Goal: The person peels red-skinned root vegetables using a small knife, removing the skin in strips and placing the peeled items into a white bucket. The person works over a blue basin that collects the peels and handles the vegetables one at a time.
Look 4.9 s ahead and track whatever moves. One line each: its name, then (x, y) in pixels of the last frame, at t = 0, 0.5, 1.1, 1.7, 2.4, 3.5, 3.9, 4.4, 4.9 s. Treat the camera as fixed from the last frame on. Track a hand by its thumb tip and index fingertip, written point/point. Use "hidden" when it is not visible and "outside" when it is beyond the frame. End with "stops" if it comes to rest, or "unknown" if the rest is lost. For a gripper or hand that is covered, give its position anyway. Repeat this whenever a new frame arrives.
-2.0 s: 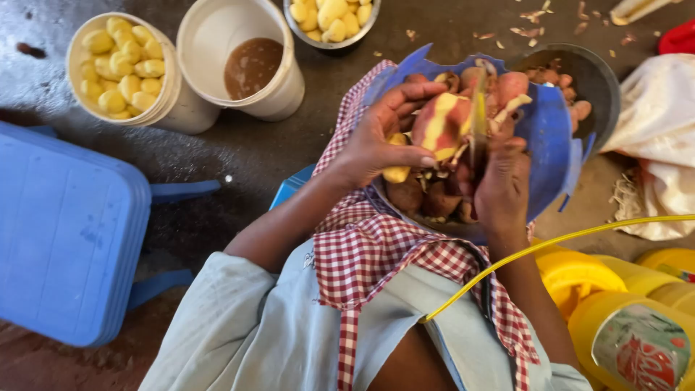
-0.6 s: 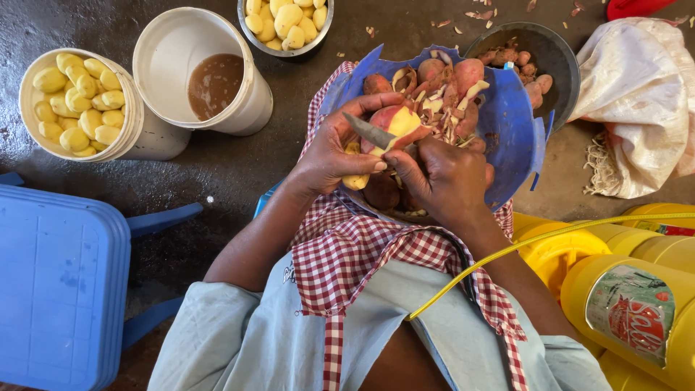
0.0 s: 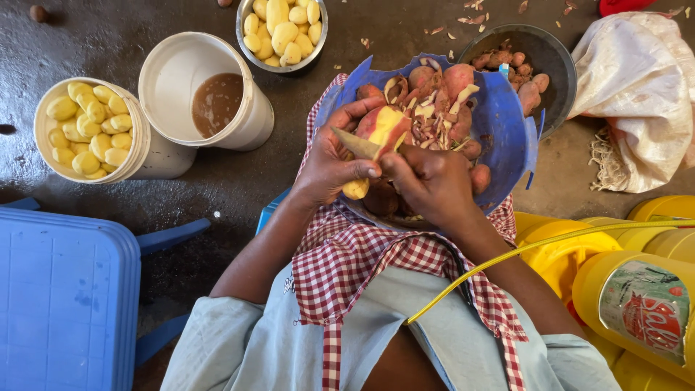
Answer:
small knife: (367, 150) (400, 111) (368, 144) (420, 108) (404, 112) (388, 134) (394, 149) (394, 149) (386, 149)
large red-skinned potato: (383, 131) (383, 147) (387, 131) (386, 144) (387, 141) (382, 143) (387, 144) stops
left hand: (382, 174)/(376, 100) (374, 185)/(383, 110) (382, 172)/(376, 104) (362, 160)/(387, 114) (368, 165)/(387, 112) (379, 193)/(384, 108) (378, 187)/(390, 112) (384, 188)/(391, 113) (377, 181)/(388, 112)
right hand: (389, 162)/(404, 175) (402, 150)/(413, 152) (385, 163)/(411, 167) (411, 153)/(410, 141) (414, 141)/(420, 159) (396, 170)/(428, 156) (399, 172)/(430, 166) (396, 176)/(400, 169) (394, 172)/(413, 164)

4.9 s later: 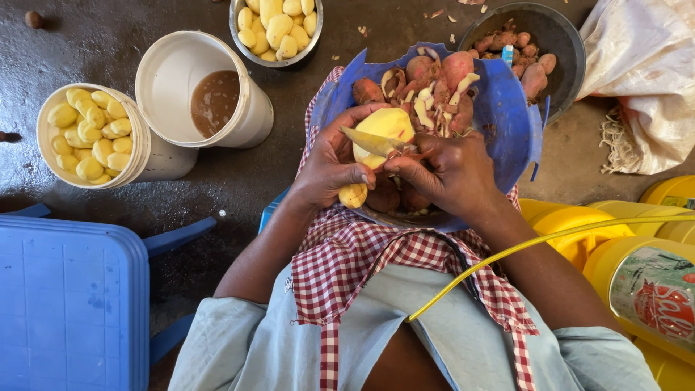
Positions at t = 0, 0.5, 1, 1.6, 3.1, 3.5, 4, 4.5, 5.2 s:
small knife: (382, 146) (362, 142) (397, 113) (399, 106) (391, 105) (371, 139) (394, 108) (381, 110) (423, 120)
large red-skinned potato: (382, 137) (374, 121) (373, 147) (376, 143) (370, 136) (369, 132) (370, 133) (360, 123) (346, 111)
small peeled potato: (353, 193) (362, 186) (352, 200) (364, 198) (370, 195) (367, 194) (373, 197) (376, 188) (356, 177)
left hand: (371, 179)/(382, 108) (374, 162)/(366, 104) (358, 186)/(378, 119) (389, 195)/(367, 104) (398, 183)/(354, 101) (392, 179)/(352, 103) (386, 182)/(363, 98) (387, 169)/(351, 95) (356, 145)/(342, 80)
right hand: (391, 169)/(411, 160) (380, 159)/(413, 157) (404, 156)/(415, 168) (400, 158)/(423, 164) (386, 160)/(417, 162) (384, 161)/(411, 179) (386, 155)/(403, 152) (383, 154)/(390, 156) (414, 150)/(431, 127)

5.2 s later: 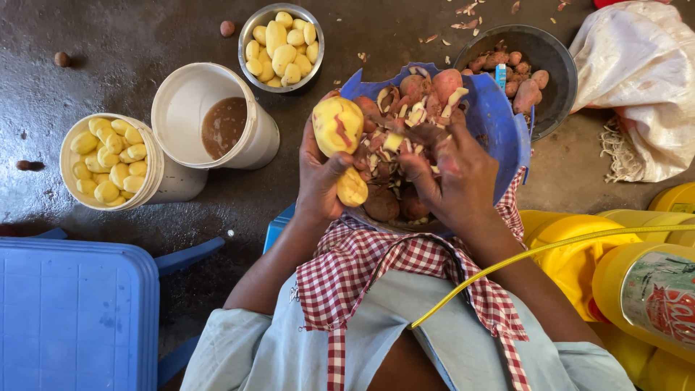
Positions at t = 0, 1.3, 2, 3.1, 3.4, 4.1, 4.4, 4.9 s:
small knife: (410, 131) (380, 153) (381, 151) (388, 130) (386, 141) (404, 128) (417, 113) (385, 151)
large red-skinned potato: (338, 126) (355, 132) (358, 134) (372, 152) (375, 155) (369, 150) (370, 151) (376, 167)
left hand: (347, 156)/(335, 98) (372, 156)/(349, 109) (379, 167)/(353, 101) (389, 185)/(366, 112) (394, 193)/(376, 119) (385, 184)/(360, 110) (389, 189)/(367, 117) (383, 202)/(394, 131)
right hand: (405, 159)/(419, 137) (411, 183)/(412, 152) (406, 185)/(412, 159) (402, 168)/(420, 166) (394, 169)/(425, 173) (414, 161)/(426, 157) (416, 158)/(438, 146) (388, 199)/(428, 173)

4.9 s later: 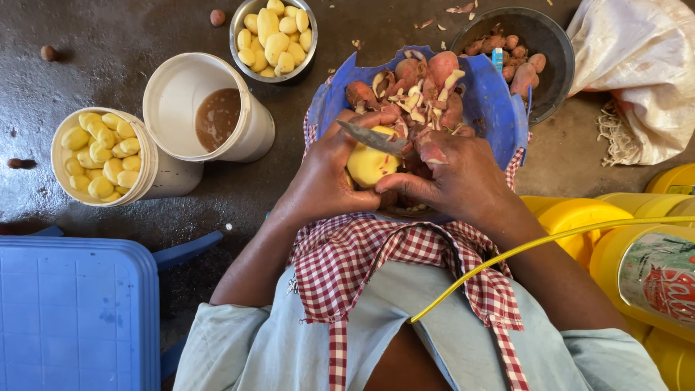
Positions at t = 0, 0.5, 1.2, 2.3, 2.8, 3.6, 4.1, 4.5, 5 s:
small knife: (382, 141) (381, 149) (409, 136) (395, 130) (391, 137) (412, 104) (397, 116) (387, 121) (396, 156)
large red-skinned potato: (372, 157) (373, 152) (357, 134) (381, 154) (375, 158) (380, 135) (382, 150) (376, 145) (381, 155)
small peeled potato: (344, 172) (347, 176) (331, 164) (346, 188) (344, 192) (343, 187) (353, 202) (353, 199) (345, 204)
left hand: (381, 193)/(391, 120) (385, 190)/(390, 110) (365, 166)/(353, 89) (373, 177)/(378, 118) (369, 182)/(375, 123) (347, 131)/(370, 110) (381, 178)/(381, 124) (380, 169)/(371, 110) (378, 173)/(386, 121)
right hand: (385, 191)/(426, 164) (379, 189)/(423, 163) (408, 158)/(455, 160) (406, 170)/(439, 158) (399, 179)/(424, 163) (405, 153)/(415, 141) (400, 171)/(428, 157) (391, 164)/(417, 145) (399, 185)/(437, 171)

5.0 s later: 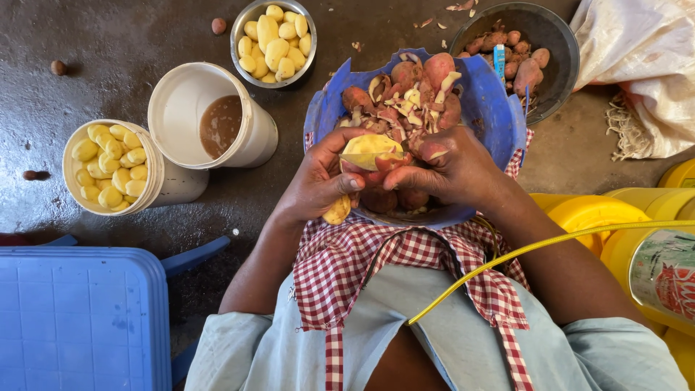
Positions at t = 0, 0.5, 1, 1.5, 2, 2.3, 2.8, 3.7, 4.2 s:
small knife: (389, 159) (368, 129) (379, 137) (367, 138) (364, 124) (361, 148) (361, 144) (364, 148) (371, 124)
large red-skinned potato: (371, 159) (365, 139) (364, 162) (362, 151) (353, 139) (352, 135) (353, 135) (346, 184) (356, 162)
small peeled potato: (338, 209) (350, 201) (333, 217) (342, 211) (343, 204) (343, 203) (341, 203) (327, 229) (337, 220)
left hand: (368, 178)/(376, 124) (371, 157)/(363, 116) (341, 196)/(370, 118) (358, 194)/(367, 111) (366, 181)/(353, 92) (366, 178)/(353, 93) (362, 177)/(354, 99) (320, 207)/(377, 137) (339, 201)/(369, 121)
right hand: (392, 188)/(430, 172) (377, 163)/(408, 156) (398, 161)/(416, 177) (387, 159)/(387, 158) (370, 176)/(390, 150) (367, 173)/(398, 169) (376, 157)/(393, 171) (374, 192)/(372, 174) (385, 168)/(384, 169)

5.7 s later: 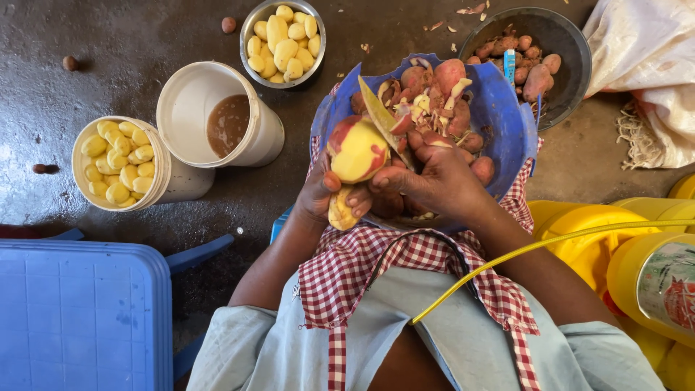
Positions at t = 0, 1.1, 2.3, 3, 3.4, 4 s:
small knife: (387, 123) (379, 125) (416, 107) (387, 153) (379, 171) (402, 156)
large red-skinned potato: (358, 150) (359, 150) (353, 148) (381, 172) (384, 164) (379, 158)
small peeled potato: (343, 209) (344, 212) (335, 206) (346, 184) stops
left hand: (328, 180)/(364, 122) (354, 191)/(359, 115) (355, 197)/(357, 106) (380, 204)/(395, 144) (378, 203)/(397, 134) (388, 198)/(381, 123)
right hand: (384, 182)/(399, 156) (398, 156)/(412, 170) (413, 150)/(425, 145) (394, 197)/(425, 172) (390, 190)/(425, 171) (409, 152)/(418, 176)

